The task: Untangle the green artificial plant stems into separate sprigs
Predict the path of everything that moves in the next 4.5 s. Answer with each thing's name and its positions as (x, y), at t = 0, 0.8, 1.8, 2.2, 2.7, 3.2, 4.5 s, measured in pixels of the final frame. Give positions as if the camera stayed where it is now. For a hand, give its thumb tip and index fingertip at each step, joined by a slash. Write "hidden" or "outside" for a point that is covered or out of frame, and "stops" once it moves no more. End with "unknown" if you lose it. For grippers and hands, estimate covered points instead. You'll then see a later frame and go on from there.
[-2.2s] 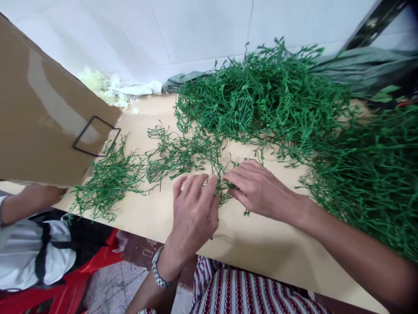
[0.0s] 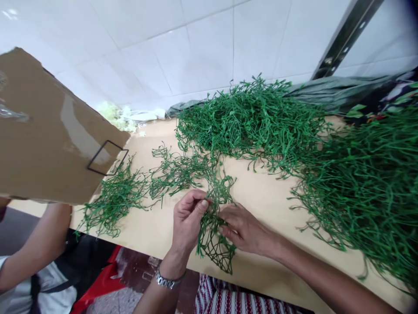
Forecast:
tangled clump of green stems: (214, 235) (227, 247) (230, 245) (234, 249) (235, 248) hidden (236, 250)
left hand: (208, 201)/(208, 201) (235, 214)/(240, 211) (249, 216)/(249, 217) (248, 214)/(254, 219) (250, 220)/(255, 231) unknown
right hand: (219, 228)/(214, 220) (234, 225)/(229, 194) (250, 216)/(246, 213) (252, 215)/(243, 211) (257, 223)/(256, 224) (289, 229)/(293, 240) (250, 221)/(248, 220)

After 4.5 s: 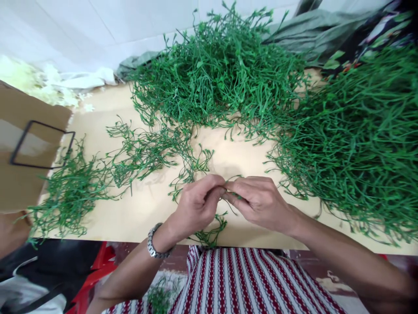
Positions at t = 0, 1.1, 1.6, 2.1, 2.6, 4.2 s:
tangled clump of green stems: (210, 227) (200, 223) (211, 218) (214, 221) (215, 225) (218, 219)
small bunch of green sprigs: hidden (247, 198) (233, 182) (232, 183) (239, 191) (240, 190)
left hand: (221, 191)/(224, 191) (216, 196)/(218, 205) (222, 179)/(221, 184) (224, 177)/(227, 183) (224, 182)/(229, 185) (226, 177)/(223, 179)
right hand: (224, 195)/(223, 194) (242, 197)/(244, 201) (222, 180)/(221, 185) (221, 187)/(220, 192) (232, 179)/(232, 191) (224, 195)/(221, 198)

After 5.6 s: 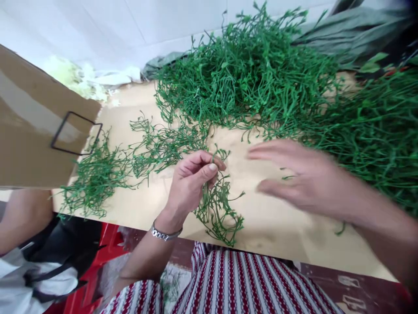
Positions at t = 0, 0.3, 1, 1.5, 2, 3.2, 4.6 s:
tangled clump of green stems: (219, 214) (219, 212) (226, 216) (219, 225) (223, 229) (223, 210) (219, 225)
left hand: (221, 166)/(219, 168) (213, 176)/(213, 165) (219, 190)/(224, 200) (217, 212)/(219, 228) (214, 218)/(215, 236) (221, 187)/(217, 182) (228, 204)/(224, 218)
right hand: (239, 195)/(231, 168) (219, 183)/(218, 182) (231, 192)/(232, 198) (247, 211)/(253, 223) (256, 214)/(263, 227) (225, 186)/(221, 182) (243, 204)/(255, 215)

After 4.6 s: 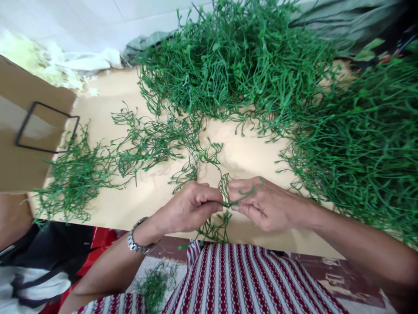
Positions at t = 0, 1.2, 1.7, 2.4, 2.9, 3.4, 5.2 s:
tangled clump of green stems: (213, 227) (220, 233) (201, 235) (222, 209) (227, 205) (235, 206) (222, 196)
small bunch of green sprigs: hidden (261, 233) (291, 184) (239, 181) (237, 180) (238, 175) hidden
left hand: (221, 204)/(218, 218) (221, 218)/(211, 231) (218, 209)/(216, 228) (224, 170)/(224, 180) (221, 172)/(225, 172) (229, 173)/(232, 170) (203, 158)/(205, 168)
right hand: (238, 202)/(250, 213) (242, 223)/(263, 228) (267, 198)/(288, 207) (222, 191)/(227, 187) (223, 183)/(226, 191) (224, 186)/(212, 175) (265, 182)/(256, 168)

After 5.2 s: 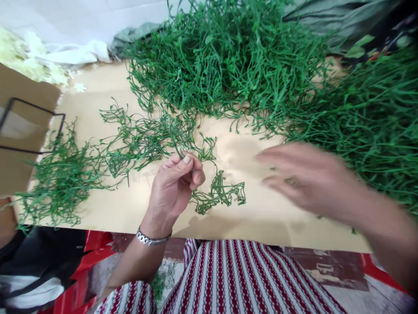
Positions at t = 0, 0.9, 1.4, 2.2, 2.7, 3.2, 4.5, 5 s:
tangled clump of green stems: (217, 194) (209, 211) (208, 203) (211, 210) (181, 224) (206, 211) (207, 207) (215, 213)
small bunch of green sprigs: hidden hidden hidden hidden hidden (225, 185) (236, 183) (234, 189)
left hand: (197, 157)/(200, 166) (148, 186)/(144, 172) (210, 200)/(218, 201) (209, 202)/(216, 208) (190, 218)/(203, 231) (212, 192)/(211, 189) (221, 186)/(220, 184) (223, 185)/(222, 183)
right hand: (260, 179)/(252, 165) (223, 200)/(220, 197) (217, 203)/(214, 197) (222, 206)/(218, 201) (261, 200)/(262, 210) (208, 199)/(200, 179) (219, 194)/(217, 186) (214, 201)/(209, 183)

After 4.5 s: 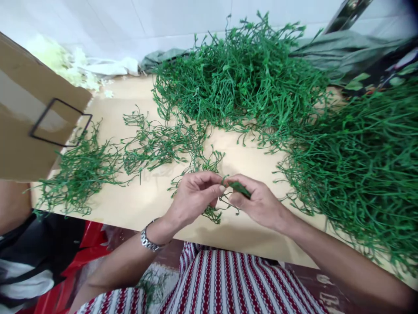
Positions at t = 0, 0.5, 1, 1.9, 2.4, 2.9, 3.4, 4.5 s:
tangled clump of green stems: (213, 208) (220, 212) (217, 214) (214, 212) (220, 203) (222, 199) (225, 201) (224, 207)
left hand: (227, 190)/(226, 188) (229, 189)/(228, 187) (227, 185)/(226, 185) (222, 178)/(218, 183) (216, 182)/(219, 173) (225, 199)/(223, 203) (222, 198)/(223, 201) (220, 195)/(219, 201)
right hand: (225, 197)/(222, 191) (219, 204)/(215, 187) (225, 195)/(224, 200) (232, 197)/(231, 198) (227, 199)/(229, 203) (221, 205)/(219, 195) (227, 201)/(228, 203) (226, 201)/(222, 194)

